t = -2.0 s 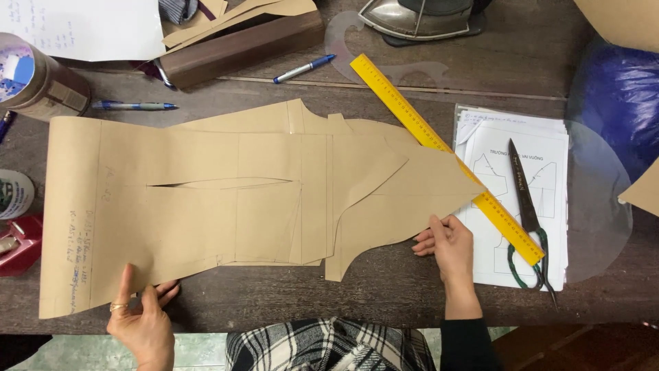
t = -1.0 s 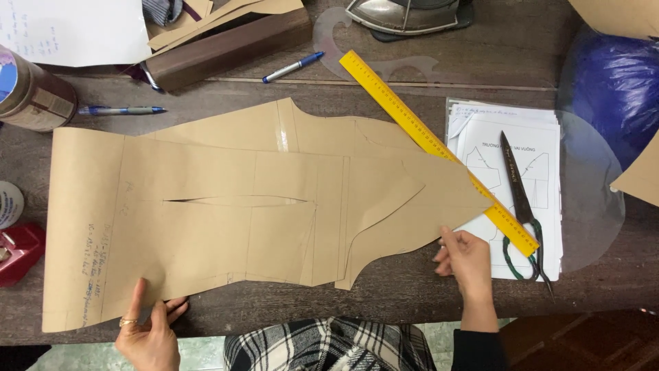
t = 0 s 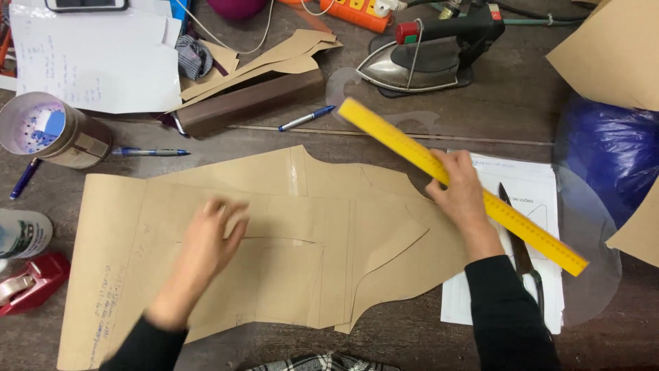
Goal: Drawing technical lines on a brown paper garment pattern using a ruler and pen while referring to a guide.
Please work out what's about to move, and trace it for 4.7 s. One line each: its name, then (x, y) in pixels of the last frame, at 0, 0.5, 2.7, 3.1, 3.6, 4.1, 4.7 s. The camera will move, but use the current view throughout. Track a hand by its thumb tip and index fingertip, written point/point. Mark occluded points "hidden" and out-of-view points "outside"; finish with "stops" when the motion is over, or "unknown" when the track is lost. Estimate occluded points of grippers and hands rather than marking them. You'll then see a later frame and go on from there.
yellow ruler: (462, 187) (509, 221) stops
long brown paper pattern with dart slit: (227, 263) (227, 263) (227, 263) (231, 278) (226, 285) (216, 278) (195, 254)
small pointed brown paper pattern piece: (422, 255) (422, 255) (422, 255) (422, 255) (422, 255) (417, 281) (406, 209)
wide taped brown paper sleeve pattern: (283, 172) (287, 173) (411, 77) (456, 84) (449, 87) stops
left hand: (242, 219)/(246, 205) (271, 180)/(265, 152) outside (237, 206)/(238, 188) (213, 221)/(202, 216) (193, 205)/(188, 204) (182, 175)/(182, 173)
right hand: (434, 184)/(433, 152) (456, 179)/(459, 162) (578, 124)/(583, 126) (571, 163)/(575, 165) (514, 182)/(518, 178) (412, 235)/(420, 222) (351, 203)/(353, 188)

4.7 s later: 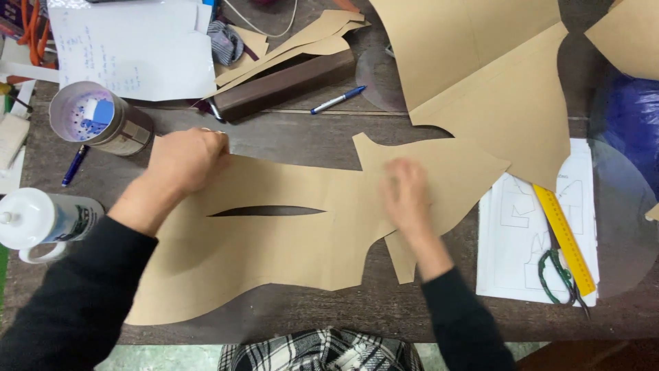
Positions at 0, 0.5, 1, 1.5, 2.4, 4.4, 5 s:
long brown paper pattern with dart slit: (242, 232) (249, 228) (259, 226) (270, 227) (327, 244) hidden hidden
small pointed brown paper pattern piece: (441, 185) (443, 184) (443, 184) (443, 184) (443, 184) (433, 189) (425, 188)
left hand: (222, 158)/(221, 156) (175, 182)/(150, 163) (217, 209)/(200, 198) (250, 203)/(270, 205) (304, 198)/(326, 205) unknown
right hand: (384, 182)/(385, 167) (325, 242)/(332, 205) (325, 243)/(332, 205) (325, 242)/(331, 205) (319, 208)/(341, 186) (469, 199)/(485, 197) (453, 201)/(458, 200)

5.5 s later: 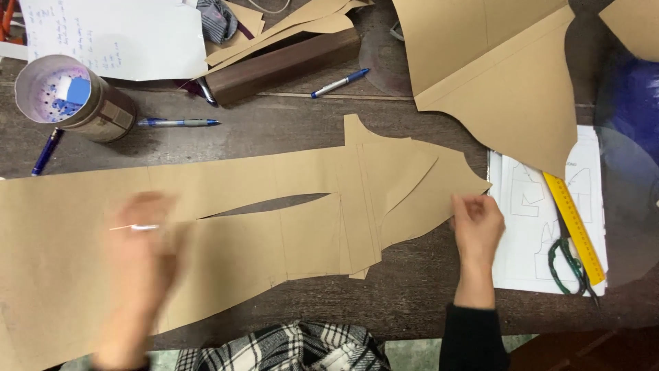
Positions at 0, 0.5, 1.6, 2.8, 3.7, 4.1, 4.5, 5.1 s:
long brown paper pattern with dart slit: (232, 232) (229, 237) (221, 274) (218, 258) stops
left hand: (183, 220)/(174, 201) (225, 174)/(203, 167) (213, 209)/(178, 202) (359, 227)/(359, 193) stops
right hand: (455, 197)/(461, 202) (413, 171)/(429, 165) (399, 184)/(421, 164) (401, 185)/(421, 169) (461, 192)/(465, 192) (466, 196)/(469, 197) (463, 198)/(466, 199) (458, 199)/(462, 201)

